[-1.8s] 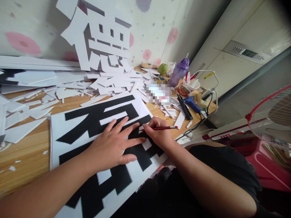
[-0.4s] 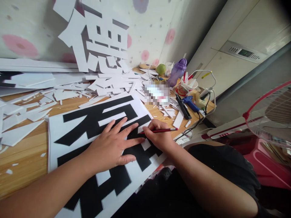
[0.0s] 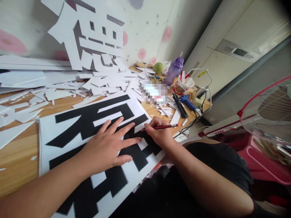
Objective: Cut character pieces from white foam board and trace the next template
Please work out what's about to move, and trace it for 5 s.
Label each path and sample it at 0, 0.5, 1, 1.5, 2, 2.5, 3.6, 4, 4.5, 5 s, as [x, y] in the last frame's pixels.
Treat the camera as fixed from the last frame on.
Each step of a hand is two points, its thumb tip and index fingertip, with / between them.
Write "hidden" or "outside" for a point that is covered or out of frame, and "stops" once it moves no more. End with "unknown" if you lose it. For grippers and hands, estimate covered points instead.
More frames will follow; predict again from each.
red pencil: [159, 127] [163, 124] [161, 127] [165, 123] [164, 122] [163, 120] [169, 128] [175, 134] [181, 142] [186, 145]
right hand: [146, 125]/[152, 131] [151, 121]/[158, 127] [147, 124]/[154, 129] [153, 121]/[160, 126] [154, 121]/[158, 124] [153, 120]/[158, 123] [159, 128]/[164, 131] [162, 133]/[169, 137] [167, 139]/[175, 144] [171, 142]/[180, 148]

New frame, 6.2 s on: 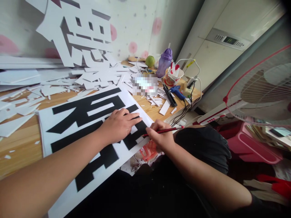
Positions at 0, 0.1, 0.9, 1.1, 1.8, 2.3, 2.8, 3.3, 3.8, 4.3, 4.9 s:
red pencil: [163, 131] [158, 134] [159, 135] [159, 133] [159, 137] [158, 136] [155, 126] [147, 125] [147, 126] [150, 126] [151, 126]
left hand: [130, 125]/[141, 120] [130, 125]/[141, 120] [138, 134]/[141, 120] [138, 135]/[141, 120] [138, 135]/[141, 120] [138, 135]/[141, 120] [132, 123]/[140, 120] [130, 120]/[139, 118] [133, 125]/[139, 119] stops
right hand: [146, 128]/[154, 135] [143, 131]/[151, 137] [144, 131]/[152, 137] [146, 130]/[153, 136] [142, 133]/[151, 139] [142, 135]/[150, 140] [141, 126]/[149, 131] [133, 123]/[140, 128] [135, 125]/[141, 130] [137, 126]/[144, 130] [139, 125]/[146, 130]

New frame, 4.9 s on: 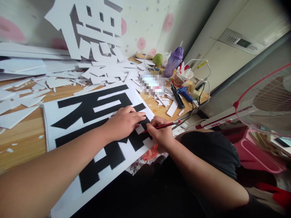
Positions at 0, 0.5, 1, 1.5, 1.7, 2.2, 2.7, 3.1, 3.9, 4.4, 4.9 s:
red pencil: [160, 127] [163, 123] [159, 123] [163, 123] [163, 121] [163, 122] [153, 138] [152, 140] [160, 153] [163, 153] [165, 153]
left hand: [139, 124]/[145, 119] [139, 124]/[146, 119] [137, 122]/[146, 119] [138, 122]/[146, 120] [136, 120]/[145, 119] [124, 140]/[135, 130] stops
right hand: [148, 125]/[155, 131] [151, 122]/[158, 128] [146, 118]/[154, 125] [152, 122]/[159, 126] [150, 116]/[157, 124] [149, 116]/[156, 124] [135, 133]/[142, 141] [134, 134]/[141, 142] [141, 144]/[148, 154] [142, 146]/[149, 157] [145, 146]/[153, 157]

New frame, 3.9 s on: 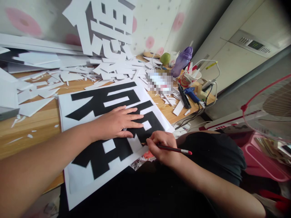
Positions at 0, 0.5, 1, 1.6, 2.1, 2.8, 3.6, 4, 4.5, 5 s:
red pencil: [167, 148] [170, 149] [172, 149] [172, 157] [178, 154] [173, 156] [172, 156] [174, 154] [175, 152] [176, 151]
left hand: [133, 136]/[143, 127] [132, 135]/[142, 127] [132, 135]/[142, 127] [133, 135]/[142, 127] [132, 134]/[144, 131] [130, 133]/[145, 144] [128, 133]/[145, 144] [128, 132]/[145, 144] [125, 133]/[145, 144] [125, 133]/[145, 144]
right hand: [149, 139]/[155, 149] [150, 141]/[156, 152] [152, 141]/[160, 152] [152, 143]/[161, 156] [156, 142]/[166, 155] [153, 143]/[161, 154] [153, 144]/[161, 155] [155, 141]/[164, 153] [157, 139]/[162, 151] [156, 139]/[165, 150]

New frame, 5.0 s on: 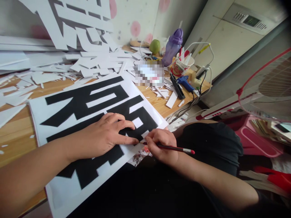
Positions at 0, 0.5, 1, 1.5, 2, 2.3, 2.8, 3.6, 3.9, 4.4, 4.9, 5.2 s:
red pencil: [168, 148] [170, 145] [171, 136] [168, 140] [170, 137] [165, 134] [149, 130] [150, 132] [149, 134] [139, 133] [141, 134] [145, 132]
left hand: [115, 134]/[137, 143] [116, 134]/[136, 143] [113, 134]/[137, 142] [116, 135]/[138, 141] [114, 134]/[137, 138] [121, 135]/[130, 133] [120, 135]/[124, 134] [118, 129]/[125, 133] [114, 127]/[127, 132] [112, 128]/[128, 134] [112, 129]/[128, 135] [110, 129]/[129, 134]
right hand: [148, 138]/[157, 148] [151, 134]/[159, 146] [153, 131]/[163, 141] [150, 134]/[159, 143] [151, 131]/[161, 140] [142, 129]/[152, 136] [131, 127]/[140, 133] [131, 130]/[140, 136] [131, 130]/[139, 137] [119, 132]/[130, 138] [124, 131]/[134, 139] [130, 132]/[138, 137]

